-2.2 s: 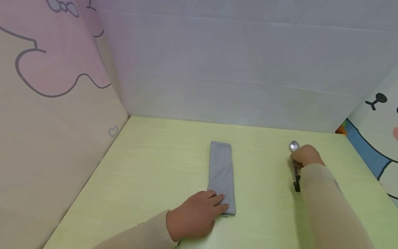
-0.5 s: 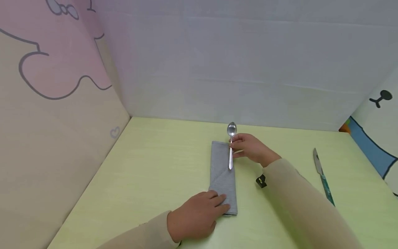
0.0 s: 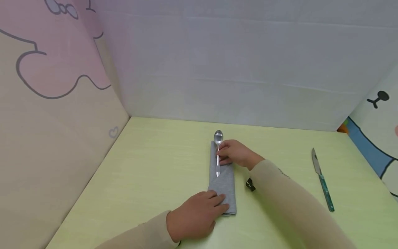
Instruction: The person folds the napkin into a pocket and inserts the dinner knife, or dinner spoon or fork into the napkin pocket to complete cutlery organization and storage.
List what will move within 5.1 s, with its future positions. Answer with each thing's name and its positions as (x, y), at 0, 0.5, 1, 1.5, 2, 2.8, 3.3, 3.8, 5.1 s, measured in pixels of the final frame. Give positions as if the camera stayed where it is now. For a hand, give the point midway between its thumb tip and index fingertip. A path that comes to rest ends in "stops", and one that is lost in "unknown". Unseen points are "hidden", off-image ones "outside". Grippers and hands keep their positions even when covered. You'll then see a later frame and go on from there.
silver spoon: (218, 152) (216, 157) (217, 160) (217, 161) (218, 162) (217, 164) (217, 165) stops
left hand: (221, 211) (222, 212) (221, 211) (221, 211) (219, 211) (211, 207) stops
right hand: (217, 152) (215, 160) (217, 161) (217, 163) (220, 165) (221, 169) (220, 169) (214, 162) (215, 167)

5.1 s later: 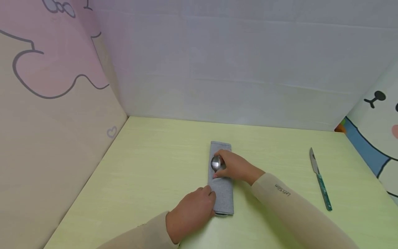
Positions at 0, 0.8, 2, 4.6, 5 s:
knife with green handle: (320, 177) (320, 177) (320, 177) (318, 177) (303, 170)
left hand: (211, 206) (210, 206) (219, 210) stops
right hand: (213, 167) (212, 168) (233, 163) (315, 178) (301, 168)

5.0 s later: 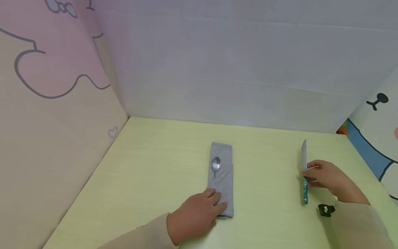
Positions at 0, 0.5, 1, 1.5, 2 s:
knife with green handle: (305, 172) (271, 163) (243, 157) (232, 151) (228, 143)
right hand: (302, 170) (268, 162) (241, 155) (230, 148) (227, 141)

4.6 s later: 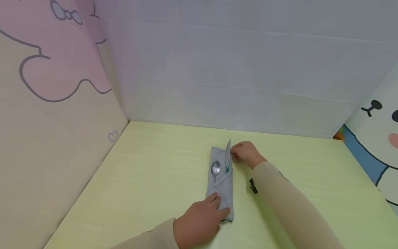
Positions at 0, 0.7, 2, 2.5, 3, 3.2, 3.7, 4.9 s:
knife with green handle: (228, 158) (228, 157) (226, 166) stops
left hand: (223, 219) (222, 219) (223, 218) (223, 217) (223, 218) (223, 218) (224, 218) (212, 206)
right hand: (230, 149) (228, 148) (228, 164) (228, 161) (227, 161) (226, 160) (228, 160) (220, 199)

